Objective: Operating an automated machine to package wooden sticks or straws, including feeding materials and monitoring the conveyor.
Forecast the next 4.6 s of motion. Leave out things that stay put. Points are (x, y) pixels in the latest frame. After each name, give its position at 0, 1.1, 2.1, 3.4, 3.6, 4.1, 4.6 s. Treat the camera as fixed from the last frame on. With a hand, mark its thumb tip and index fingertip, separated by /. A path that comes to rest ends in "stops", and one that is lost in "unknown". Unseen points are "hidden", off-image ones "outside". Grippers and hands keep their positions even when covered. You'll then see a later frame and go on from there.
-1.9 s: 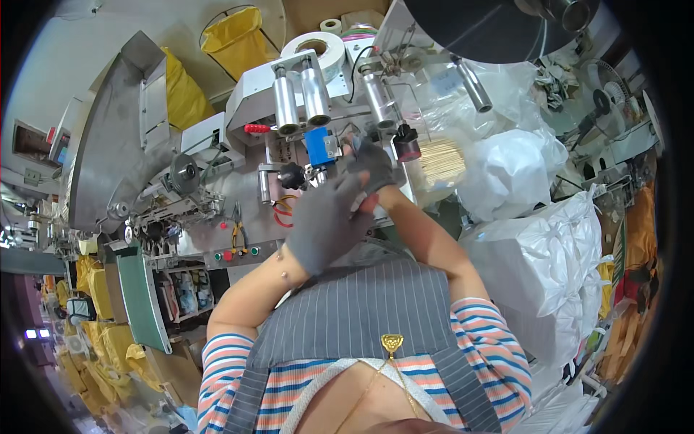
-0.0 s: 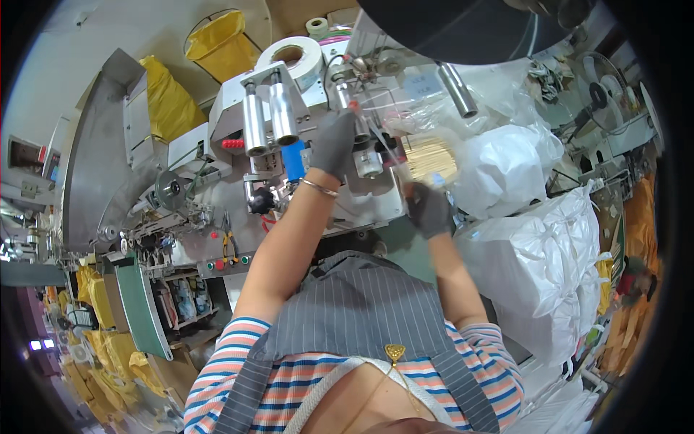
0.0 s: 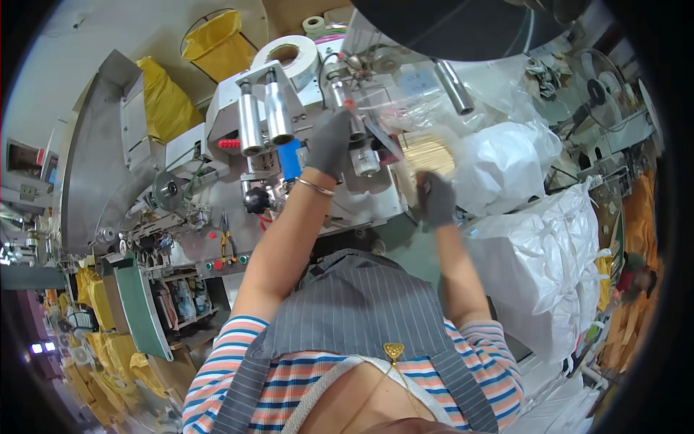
clear packaging film strip with blue labels: (382, 139) (373, 108) (345, 239) (369, 210) (370, 215) (342, 224) (335, 223)
left hand: (348, 102)/(357, 114) (322, 109)/(341, 110) (271, 313)/(271, 316) (331, 248)/(332, 256) (334, 241)/(337, 246) (334, 240)/(336, 244) (331, 236)/(334, 240)
right hand: (414, 176)/(417, 178) (404, 144)/(402, 141) (400, 176)/(403, 177) (377, 150)/(378, 150) (372, 145)/(379, 142) (380, 157)/(384, 153) (360, 205)/(357, 188)

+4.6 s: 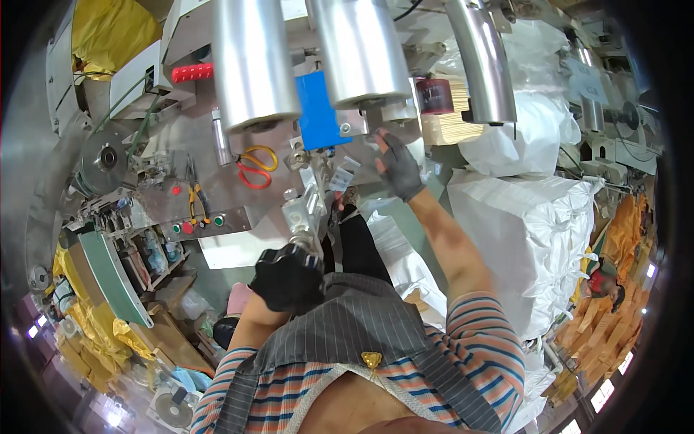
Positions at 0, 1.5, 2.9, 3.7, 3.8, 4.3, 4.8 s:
clear packaging film strip with blue labels: (343, 177) (379, 184) (415, 23) (424, 5) (425, 7) (433, 38) (204, 21)
left hand: (333, 191)/(337, 196) (415, 227)/(413, 234) outside outside outside outside unknown
right hand: (379, 159)/(380, 137) (334, 134)/(354, 111) (369, 51)/(368, 39) (364, 40)/(369, 24) (364, 45)/(369, 22) (497, 164)/(407, 190) (380, 402)/(344, 343)

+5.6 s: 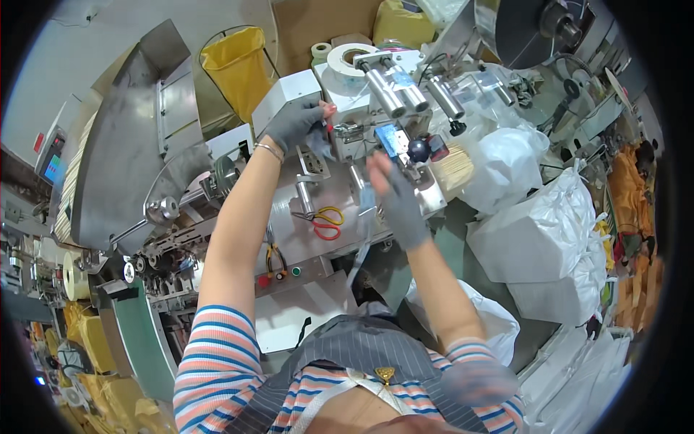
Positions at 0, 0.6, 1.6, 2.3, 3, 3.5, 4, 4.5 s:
clear packaging film strip with blue labels: (322, 141) (315, 206) (228, 206) (279, 253) (331, 226) (308, 263) (331, 257) (304, 241)
left hand: (330, 106)/(329, 114) (278, 243)/(272, 243) (135, 292)/(134, 298) (257, 311)/(244, 288) (323, 248)/(323, 251) (273, 314)/(272, 320) (314, 261)/(310, 261) (274, 251)/(275, 258)
right hand: (373, 186)/(377, 169) (357, 113)/(349, 109) (334, 124)/(331, 121) (339, 192)/(334, 192) (345, 199)/(342, 199) (353, 201)/(353, 198) (377, 190)/(384, 191) (371, 185)/(365, 188)

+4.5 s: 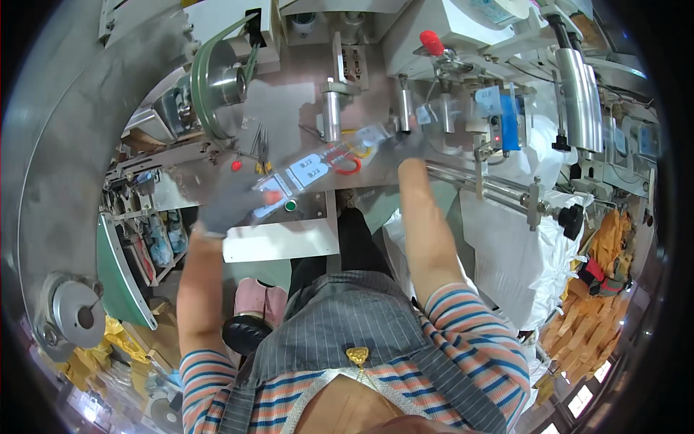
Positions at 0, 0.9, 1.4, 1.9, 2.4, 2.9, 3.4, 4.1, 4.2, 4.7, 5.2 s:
clear packaging film strip with blue labels: (310, 169) (267, 132) (263, 132) (219, 147) (179, 149) (182, 153) (149, 174) (176, 179) (186, 175) (174, 175) (164, 187)
red-handled toggle clamp lever: (432, 42) (432, 42) (432, 42) (432, 42) (418, 33) (453, 48) (484, 64) stops
left hand: (274, 197)/(271, 198) (182, 159)/(173, 163) (132, 196)/(128, 196) (62, 244)/(63, 252) (57, 233)/(58, 240) (54, 238)/(50, 240) (61, 240)/(60, 240) (111, 222)/(109, 224) (119, 213)/(117, 214) (112, 208)/(110, 205) (151, 170)/(159, 162)

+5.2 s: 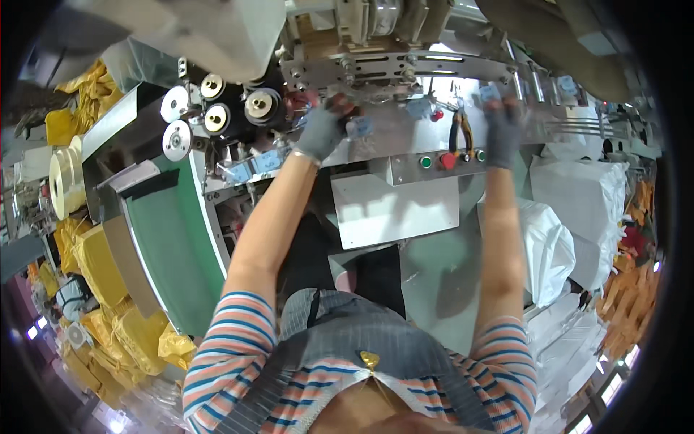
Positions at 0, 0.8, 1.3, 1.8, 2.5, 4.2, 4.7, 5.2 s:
clear packaging film strip with blue labels: (360, 127) (376, 111) (387, 113) (392, 111) (362, 126) (375, 125) (361, 123) (384, 113)
left hand: (342, 105)/(347, 99) (353, 84)/(354, 79) (362, 72)/(366, 70) (341, 53)/(355, 47) (361, 92)/(363, 88) (343, 63)/(353, 52) (356, 78)/(353, 88) (330, 56)/(353, 40)
right hand: (494, 100)/(500, 89) (553, 17)/(548, 17) (551, 17)/(551, 15) (547, 27)/(551, 24) (367, 85)/(366, 76) (549, 44)/(545, 38) (355, 77)/(352, 72) (496, 106)/(504, 90)

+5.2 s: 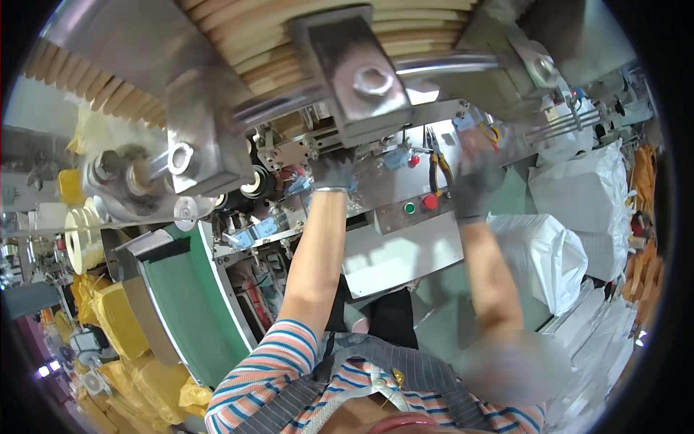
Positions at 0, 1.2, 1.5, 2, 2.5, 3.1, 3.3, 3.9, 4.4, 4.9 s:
clear packaging film strip with blue labels: (360, 171) (356, 185) (354, 186) (349, 190) (356, 184) (332, 196) (334, 194) (335, 184) (282, 177) (291, 182)
metal film guide with red knob: (414, 161) (428, 229) (394, 247) (362, 202) (345, 152) stops
left hand: (304, 128)/(322, 110) (314, 114)/(325, 100) (316, 114)/(327, 103) (325, 118)/(334, 110) (352, 170)/(347, 166) (319, 191)/(317, 192) (317, 192)/(312, 190) (264, 228)/(257, 233) (215, 205)/(208, 208) (240, 223)/(239, 235)
right hand: (454, 143)/(459, 126) (421, 226)/(427, 230) (397, 222)/(396, 245) (362, 171)/(359, 192) (422, 200)/(410, 201) (467, 204)/(463, 198) (468, 166)/(481, 147) (392, 155)/(405, 133) (377, 152)/(371, 139) (337, 163)/(344, 145)

